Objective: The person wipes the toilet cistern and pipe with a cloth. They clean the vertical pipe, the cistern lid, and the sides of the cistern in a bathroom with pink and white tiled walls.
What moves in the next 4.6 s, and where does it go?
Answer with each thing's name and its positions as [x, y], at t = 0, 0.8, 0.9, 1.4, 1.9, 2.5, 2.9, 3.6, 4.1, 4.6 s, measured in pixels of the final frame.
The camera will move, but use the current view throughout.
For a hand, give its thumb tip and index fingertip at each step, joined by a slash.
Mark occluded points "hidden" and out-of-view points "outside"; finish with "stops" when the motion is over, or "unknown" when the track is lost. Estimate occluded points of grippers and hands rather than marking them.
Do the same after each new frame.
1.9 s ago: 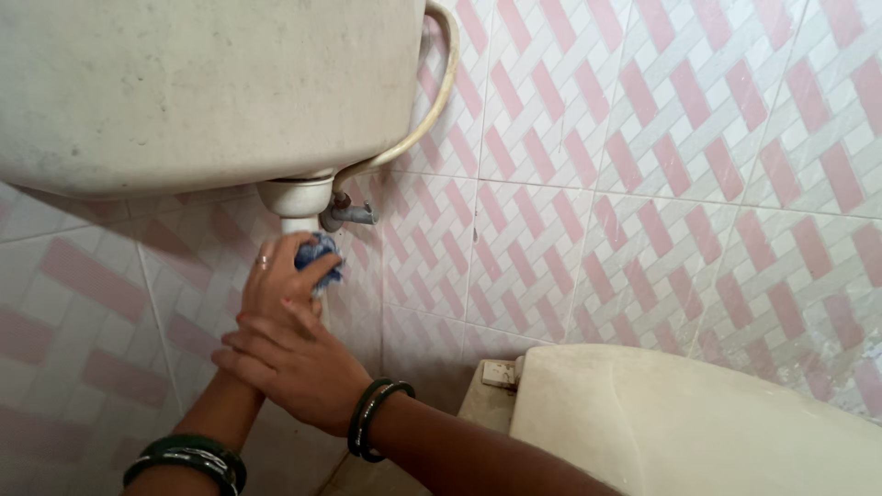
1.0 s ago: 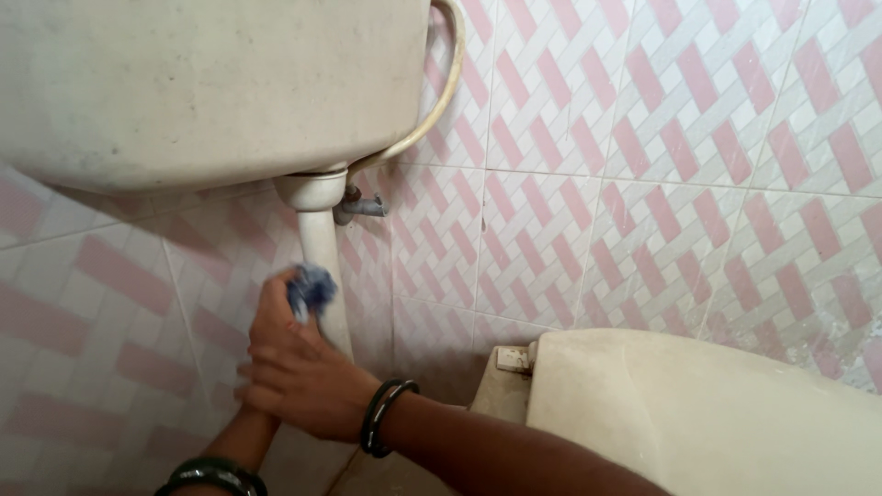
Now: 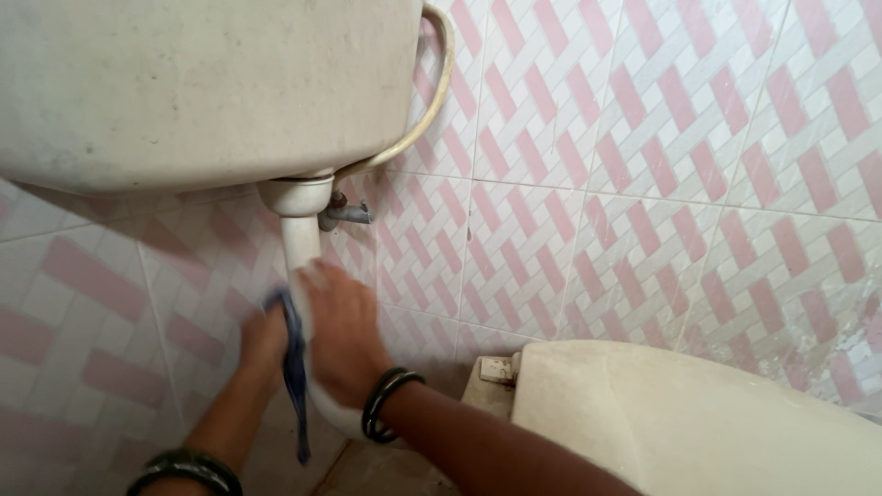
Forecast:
blue checked cloth: [289, 338] [321, 281] [331, 287] [336, 364] [315, 271] [328, 323] [339, 277] [333, 303] [327, 291] [325, 282]
left hand: [286, 299]/[298, 307] [354, 294]/[311, 260] [367, 322]/[335, 262] [314, 307]/[288, 254] [317, 318]/[283, 260] [307, 316]/[271, 258] [327, 336]/[311, 245] [325, 372]/[311, 249] [329, 380]/[300, 251] [331, 383]/[300, 258]
right hand: [324, 337]/[305, 270] [359, 289]/[343, 293] [357, 283]/[341, 285] [344, 351]/[361, 343] [331, 266]/[328, 235] [331, 318]/[330, 284] [341, 288]/[346, 244] [343, 308]/[337, 270] [334, 301]/[330, 269] [338, 295]/[336, 259]

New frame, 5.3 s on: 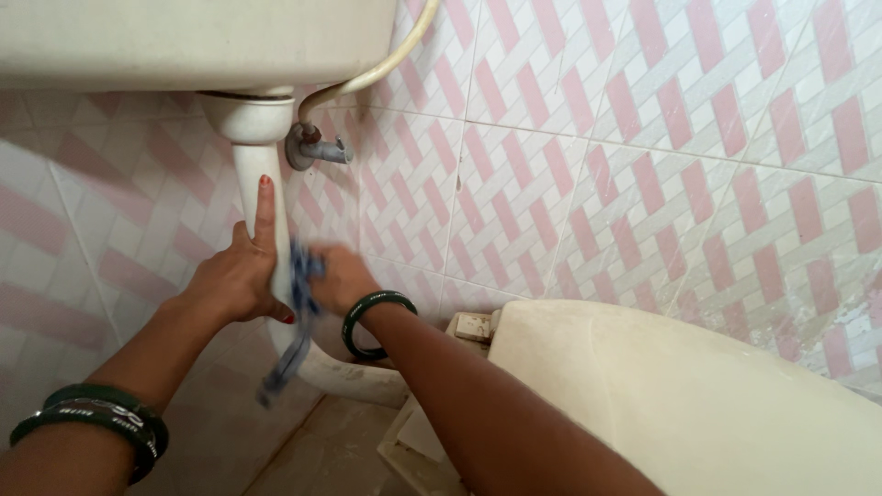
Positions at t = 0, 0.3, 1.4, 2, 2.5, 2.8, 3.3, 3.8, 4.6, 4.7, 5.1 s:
blue checked cloth: [303, 282] [301, 248] [308, 284] [307, 274] [301, 296] [295, 272] [299, 274] [300, 266] [306, 329] [302, 263] [304, 316]
right hand: [308, 282]/[296, 260] [314, 246]/[303, 222] [313, 265]/[304, 244] [305, 276]/[315, 244] [308, 307]/[305, 271] [296, 286]/[298, 253] [311, 281]/[297, 259] [315, 270]/[302, 233] [311, 320]/[306, 299] [307, 265]/[303, 233] [305, 307]/[295, 275]

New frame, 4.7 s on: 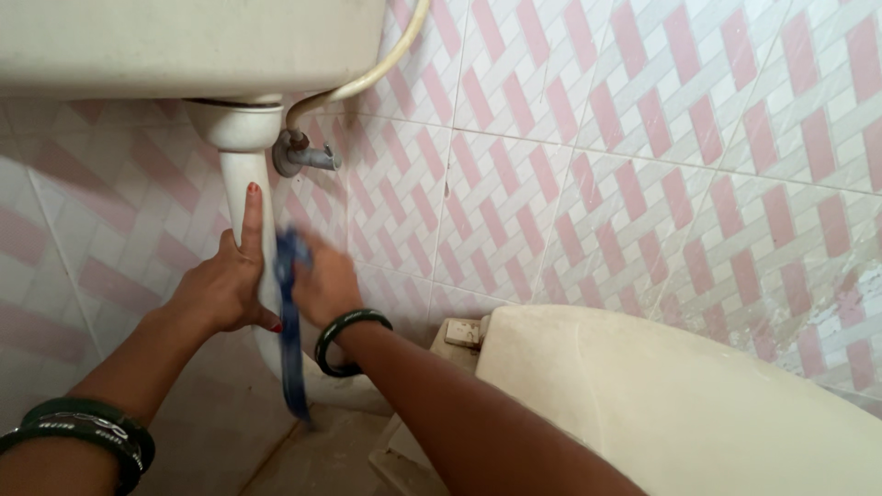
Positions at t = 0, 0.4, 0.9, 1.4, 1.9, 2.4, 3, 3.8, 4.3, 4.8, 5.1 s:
blue checked cloth: [289, 269] [290, 322] [288, 335] [294, 345] [282, 301] [281, 256] [280, 287] [284, 270] [284, 275] [285, 288] [279, 290]
right hand: [294, 270]/[290, 238] [292, 313]/[282, 280] [288, 326]/[284, 295] [286, 325]/[291, 299] [271, 301]/[281, 260] [270, 278]/[285, 213] [293, 303]/[283, 252] [290, 277]/[282, 233] [290, 281]/[279, 237] [287, 295]/[279, 253] [285, 303]/[277, 261]

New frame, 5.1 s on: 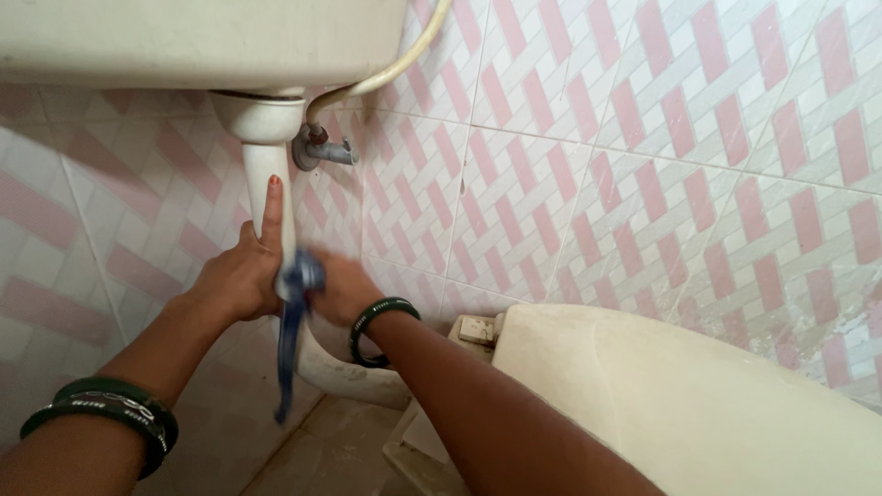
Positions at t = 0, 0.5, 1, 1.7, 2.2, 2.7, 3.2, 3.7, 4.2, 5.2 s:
blue checked cloth: [299, 282] [301, 262] [301, 264] [306, 317] [306, 332] [302, 307] [304, 318] [297, 271] [304, 239] [314, 210]
left hand: [290, 315]/[270, 179] [288, 316]/[277, 178] [294, 323]/[274, 178] [292, 322]/[268, 176] [291, 320]/[268, 178] [289, 317]/[271, 181] [293, 322]/[273, 180] [290, 313]/[273, 177] [292, 319]/[278, 176] [308, 227]/[340, 164]
right hand: [305, 295]/[297, 254] [312, 268]/[304, 224] [311, 271]/[301, 227] [313, 313]/[306, 293] [309, 318]/[310, 305] [306, 312]/[304, 289] [299, 326]/[308, 310] [305, 277]/[307, 252] [311, 251]/[311, 195] [329, 221]/[343, 178]

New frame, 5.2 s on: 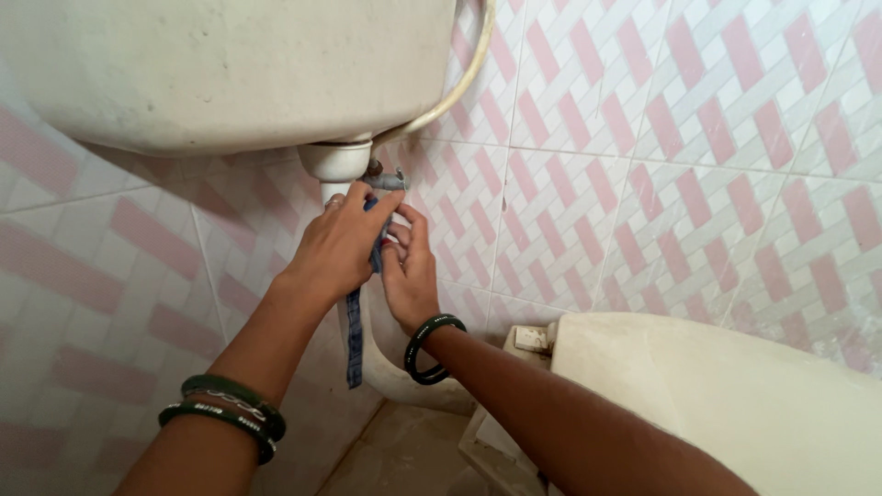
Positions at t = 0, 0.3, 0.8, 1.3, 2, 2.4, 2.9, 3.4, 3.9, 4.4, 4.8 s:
blue checked cloth: [375, 237] [347, 187] [370, 279] [365, 281] [366, 309] [343, 233] [381, 268] [366, 264] [342, 221] [336, 230] [356, 285]
left hand: [371, 253]/[397, 194] [333, 204]/[359, 165] [355, 296]/[387, 269] [348, 313]/[384, 275] [354, 335]/[383, 306] [328, 264]/[350, 221] [383, 283]/[390, 263] [369, 296]/[380, 258] [339, 255]/[348, 209] [325, 253]/[340, 217] [356, 314]/[360, 269]
right hand: [388, 245]/[398, 204] [374, 247]/[397, 220] [377, 311]/[399, 271] [380, 378]/[378, 328] [416, 402]/[396, 370] [355, 338]/[344, 263] [348, 335]/[297, 310] [324, 372]/[279, 344] [317, 362]/[270, 326] [330, 360]/[274, 327] [333, 382]/[282, 368]

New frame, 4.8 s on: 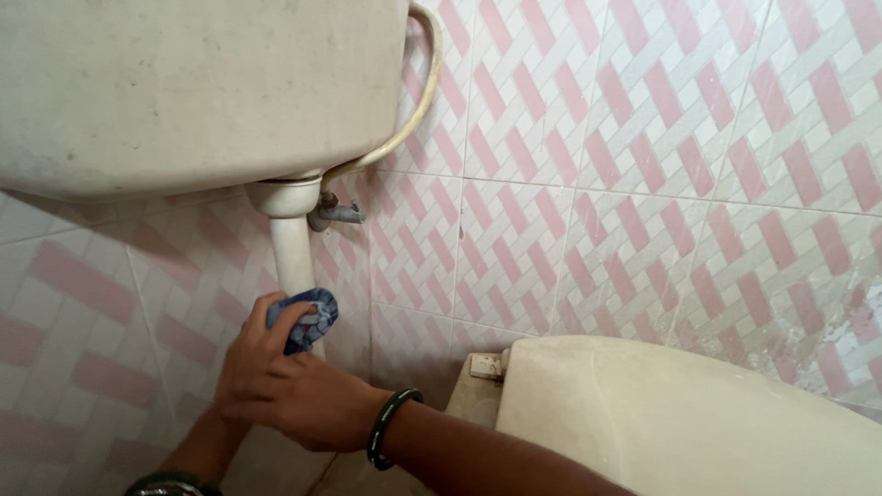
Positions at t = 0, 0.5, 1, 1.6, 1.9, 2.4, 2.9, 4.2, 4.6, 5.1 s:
blue checked cloth: [305, 318] [287, 310] [270, 295] [278, 299] [278, 282] [311, 331] [299, 299] [321, 354] [294, 257] [312, 284]
left hand: [305, 348]/[309, 302] [296, 339]/[268, 295] [270, 298]/[260, 298] [262, 288]/[256, 287] [260, 266]/[250, 251] [286, 350]/[314, 320] [290, 320]/[300, 279] [321, 347]/[337, 336] [289, 281]/[295, 247] [302, 290]/[313, 270]
right hand: [277, 422]/[222, 410] [279, 422]/[221, 400] [285, 392]/[241, 363] [315, 344]/[319, 282] [322, 356]/[325, 292] [330, 376]/[321, 347] [334, 375]/[330, 342] [338, 363]/[343, 343] [336, 365]/[339, 339] [334, 358]/[336, 310]

